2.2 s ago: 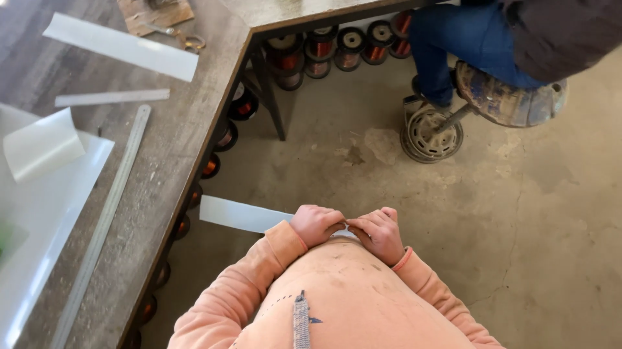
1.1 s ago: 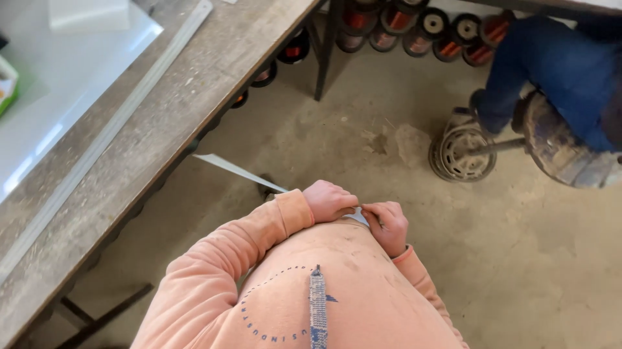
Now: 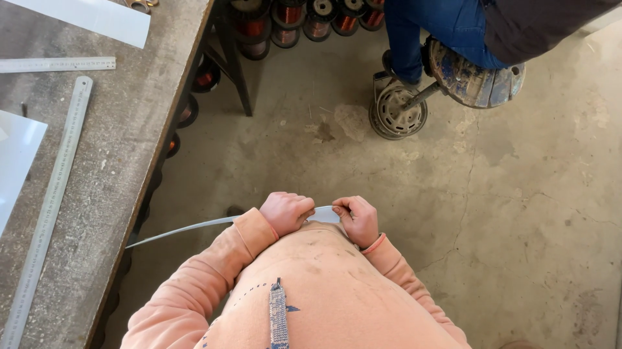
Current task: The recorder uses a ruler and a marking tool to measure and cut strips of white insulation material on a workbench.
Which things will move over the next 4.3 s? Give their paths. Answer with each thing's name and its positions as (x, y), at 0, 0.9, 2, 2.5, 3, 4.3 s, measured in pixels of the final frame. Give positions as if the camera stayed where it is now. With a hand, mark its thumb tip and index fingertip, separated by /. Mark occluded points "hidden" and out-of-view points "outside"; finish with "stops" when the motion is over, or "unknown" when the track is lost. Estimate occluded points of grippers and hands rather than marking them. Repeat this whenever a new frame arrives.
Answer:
white insulation strip: (228, 220) (285, 210) (64, 164) (18, 199) stops
thin metal marking tool: (24, 110) hidden hidden hidden hidden (212, 189)
left hand: (312, 215)/(308, 213) (211, 249)/(209, 241) (82, 276)/(59, 262) (104, 306)/(86, 294) (108, 289)/(111, 277) (172, 237)/(166, 235)
right hand: (334, 208)/(336, 204) (346, 175)/(353, 173) (75, 131)/(73, 127) (14, 158)/outside (48, 109)/(49, 103) (234, 182)/(226, 181)

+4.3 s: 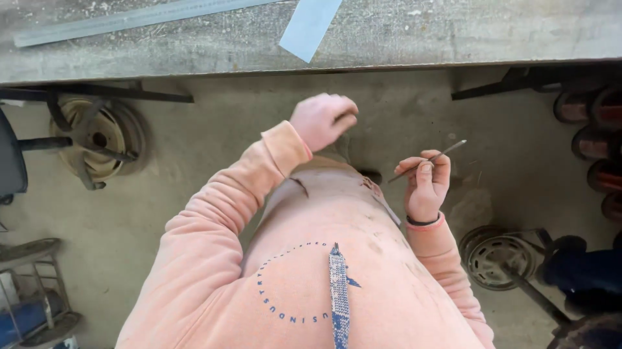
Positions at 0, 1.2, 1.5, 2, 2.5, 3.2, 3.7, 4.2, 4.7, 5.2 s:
white insulation strip: (314, 19) (327, 32) (353, 42) (352, 59) (343, 49) (369, 70) (399, 95) (495, 132) (391, 93) (374, 91)
thin metal marking tool: (428, 161) (299, 87) hidden hidden hidden hidden (438, 115) (530, 170) (392, 111) (437, 115)
left hand: (352, 121)/(352, 113) (270, 97)/(264, 52) (297, 94)/(301, 106) (304, 106)/(305, 116) (301, 110)/(294, 121) (295, 122)/(288, 129) (290, 119)/(279, 121) (300, 114)/(321, 109) (353, 106)/(344, 117) (324, 97)/(313, 114)
right hand: (425, 164)/(424, 155) (297, 88)/(295, 92) (311, 89)/(307, 92) (314, 104)/(311, 107) (314, 107)/(307, 117) (365, 108)/(350, 118) (455, 118)/(429, 133) (527, 175)/(493, 175) (393, 114)/(371, 122) (441, 119)/(416, 130)

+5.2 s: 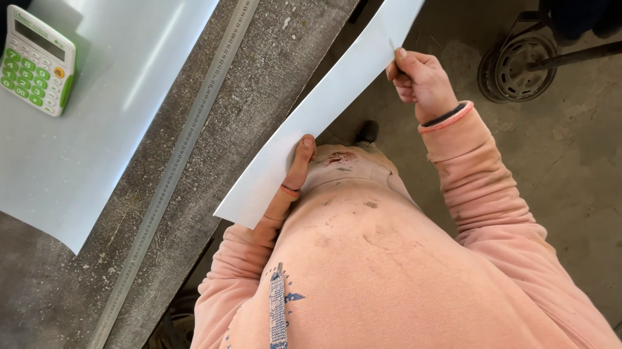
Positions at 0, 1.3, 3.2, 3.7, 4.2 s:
white insulation strip: (335, 92) (369, 84) (354, 87) (352, 92) (361, 96)
thin metal marking tool: (396, 50) (387, 92) hidden hidden hidden
left hand: (308, 137)/(312, 155) (351, 115)/(356, 133) unknown
right hand: (403, 49)/(395, 77) (395, 86)/(395, 113) (362, 74)/(381, 78) (376, 121)/(395, 125) (389, 142)/(407, 147)

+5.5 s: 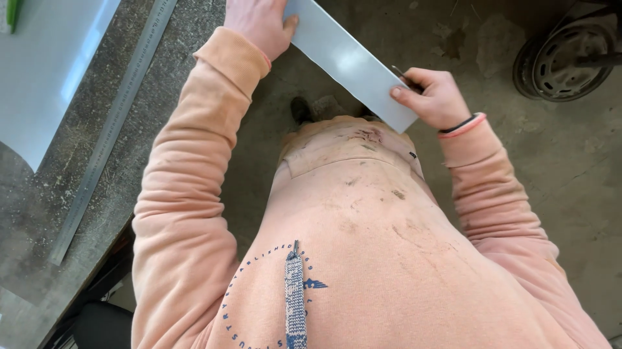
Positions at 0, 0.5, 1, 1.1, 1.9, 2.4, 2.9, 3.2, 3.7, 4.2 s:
white insulation strip: (326, 41) (287, 35) (284, 45) (280, 50) (282, 65) (284, 69) (305, 76) (339, 69) (380, 66) (426, 72)
thin metal marking tool: (408, 81) (505, 1) hidden hidden hidden hidden hidden hidden hidden hidden
right hand: (393, 93)/(395, 89) (488, 20)/(469, 26) (299, 101)/(300, 102) (299, 100)/(301, 102) (293, 105)/(295, 111) (298, 108)/(302, 118) (326, 104)/(315, 110) (358, 78)/(357, 99) (413, 53)/(406, 79) (531, 17)/(511, 54)

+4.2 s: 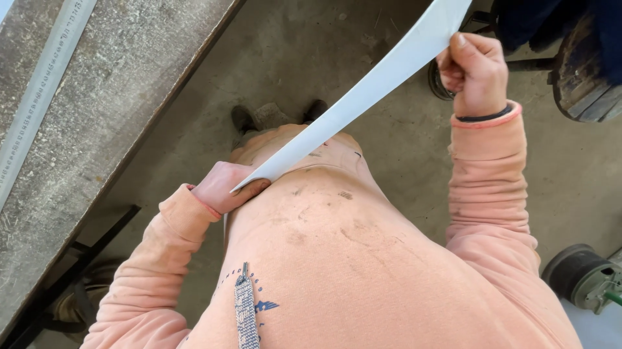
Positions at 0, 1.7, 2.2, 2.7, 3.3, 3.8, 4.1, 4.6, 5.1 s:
white insulation strip: (379, 82) (340, 90) (303, 65) (284, 56) (265, 27) outside outside outside outside
thin metal marking tool: hidden hidden hidden (376, 100) (344, 128) (325, 122) (300, 114) outside outside
left hand: (272, 182)/(289, 175) (233, 174)/(222, 187) (284, 132)/(286, 139) (297, 79)/(297, 64) outside outside outside outside (150, 27)/(127, 7)

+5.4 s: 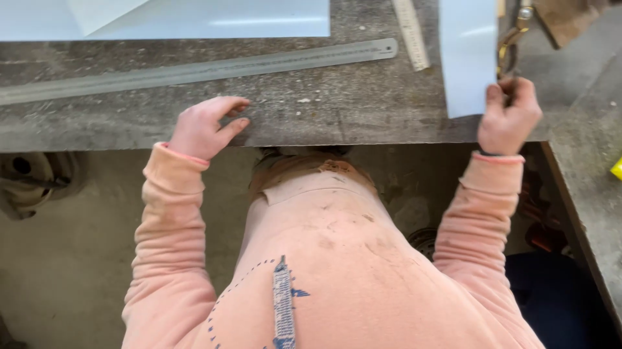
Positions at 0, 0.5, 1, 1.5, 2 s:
white insulation strip: (468, 44) (374, 75) (187, 149) (227, 116) (227, 116)
thin metal marking tool: (507, 95) (341, 155) (300, 172) (366, 47) (368, 75)
long steel ruler: (160, 78) (160, 78) (160, 78) (177, 78) (197, 91)
left hand: (244, 119)/(243, 99) (203, 126)/(197, 100) (171, 144)/(164, 130) (113, 121)/(92, 100) (197, 136)/(170, 113)
right hand: (492, 89)/(498, 93) (331, 159)/(334, 152) (299, 173)/(292, 165) (359, 60)/(371, 42) (359, 89)/(367, 67)

